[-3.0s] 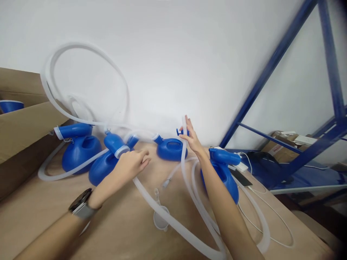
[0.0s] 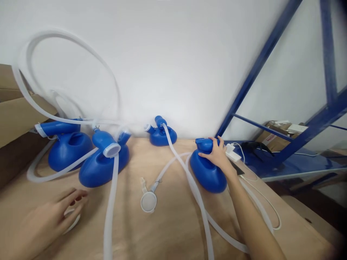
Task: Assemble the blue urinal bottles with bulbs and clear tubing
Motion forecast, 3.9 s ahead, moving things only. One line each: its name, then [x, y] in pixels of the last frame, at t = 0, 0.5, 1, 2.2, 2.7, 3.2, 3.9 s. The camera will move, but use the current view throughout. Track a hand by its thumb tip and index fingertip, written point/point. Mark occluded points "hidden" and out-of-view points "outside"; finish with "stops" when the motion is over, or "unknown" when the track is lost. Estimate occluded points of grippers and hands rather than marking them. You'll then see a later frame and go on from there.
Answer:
blue urinal bottle with bulb: [208, 169] [195, 166] [197, 172] [198, 176] [200, 171] [200, 172] [196, 166]
white plastic ring: [72, 219] [69, 215] [153, 158] [192, 158] hidden hidden hidden
clear tubing with cap and clip: [220, 230] [220, 230] [220, 230] [220, 230] [220, 230] [220, 230] [236, 251]
left hand: [82, 202]/[89, 196] [71, 212]/[84, 194] [161, 161]/[164, 151] [193, 165]/[194, 153] [172, 168]/[168, 165] [142, 211]/[150, 197] [148, 157]/[146, 155]
right hand: [197, 151]/[208, 138] [194, 161]/[187, 144] [193, 158]/[192, 146] [196, 172]/[189, 152] [194, 161]/[194, 146] [196, 157]/[194, 147] [190, 147]/[189, 141]

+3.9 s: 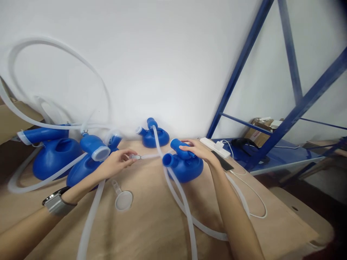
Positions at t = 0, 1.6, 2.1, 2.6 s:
blue urinal bottle with bulb: [185, 163] [215, 143] [192, 150] [163, 175]
clear tubing with cap and clip: [209, 231] [198, 219] stops
right hand: [179, 146]/[180, 141] [233, 128]/[233, 132] [203, 134]/[201, 124] [154, 157]/[160, 140]

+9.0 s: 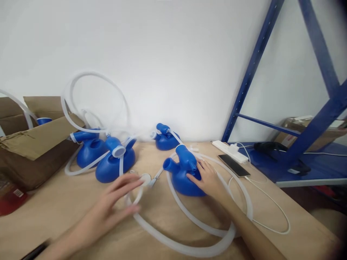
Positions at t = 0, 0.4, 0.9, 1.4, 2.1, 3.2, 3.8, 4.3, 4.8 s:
white plastic ring: [138, 190] [169, 164] [168, 172] [170, 169] [173, 165] [173, 165] [173, 165] hidden hidden
clear tubing with cap and clip: [206, 227] [206, 227] [206, 227] [206, 227] [206, 227] [179, 236] [147, 208] [147, 206] [144, 206]
left hand: [142, 201]/[149, 181] [174, 167]/[175, 159] [172, 184]/[178, 171] [160, 189]/[172, 187] [172, 148]/[175, 152] [155, 153]/[150, 158] [171, 168]/[179, 154] [171, 179]/[182, 164] [174, 175]/[182, 161]
right hand: [187, 173]/[191, 161] [188, 175]/[191, 163] [190, 177]/[191, 167] [192, 182]/[190, 170] [192, 171]/[194, 163] [195, 171]/[198, 165] [194, 173]/[197, 165] [189, 178]/[195, 165] [190, 179]/[194, 163]

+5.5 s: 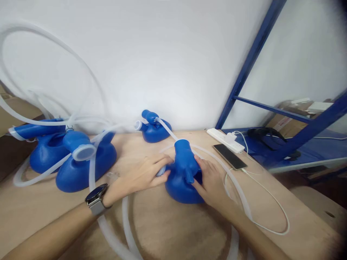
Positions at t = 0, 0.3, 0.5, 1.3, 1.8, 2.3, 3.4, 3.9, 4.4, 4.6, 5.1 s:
blue urinal bottle with bulb: [184, 178] [185, 178] [184, 179] [184, 178] [184, 178] [184, 178] [186, 179] [189, 175] [183, 169] [178, 168] [176, 168]
round translucent lid with tab: [127, 182] [127, 182] [127, 182] [127, 182] [127, 182] [127, 182] [127, 182] [127, 182] [125, 177] [124, 176] [122, 171]
clear tubing with cap and clip: [129, 231] [124, 229] [123, 229] [126, 238] [128, 246] [132, 259] outside [96, 257] stops
left hand: [169, 171]/[174, 165] [172, 172]/[172, 169] [174, 173]/[175, 176] [173, 171]/[173, 176] [172, 169]/[176, 175] [174, 171]/[174, 172] [170, 176]/[172, 161] [132, 168]/[137, 172] [135, 173]/[143, 165] [132, 170]/[137, 156] [120, 177]/[130, 157]
right hand: [190, 175]/[192, 154] [188, 176]/[192, 154] [191, 176]/[193, 154] [192, 175]/[190, 164] [192, 175]/[189, 164] [192, 175]/[190, 165] [193, 175]/[190, 166] [198, 169]/[196, 162] [190, 162]/[186, 161] [186, 161]/[182, 161] [181, 162]/[177, 151]

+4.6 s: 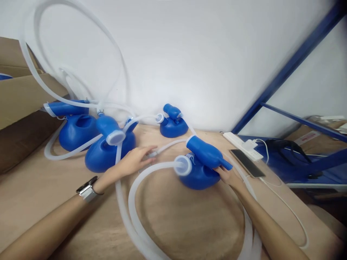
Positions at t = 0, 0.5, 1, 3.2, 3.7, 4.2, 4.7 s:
blue urinal bottle with bulb: [200, 168] [198, 167] [194, 173] [200, 177] [200, 177] stops
round translucent lid with tab: [146, 166] [143, 161] [179, 144] hidden [188, 149] stops
left hand: [154, 161]/[158, 149] [143, 166]/[151, 149] [180, 139]/[181, 134] unknown
right hand: [211, 162]/[204, 161] [206, 162]/[199, 150] [211, 181]/[198, 144] [215, 166]/[208, 146] [211, 161]/[210, 147] [211, 162]/[211, 147] [210, 159]/[208, 145]

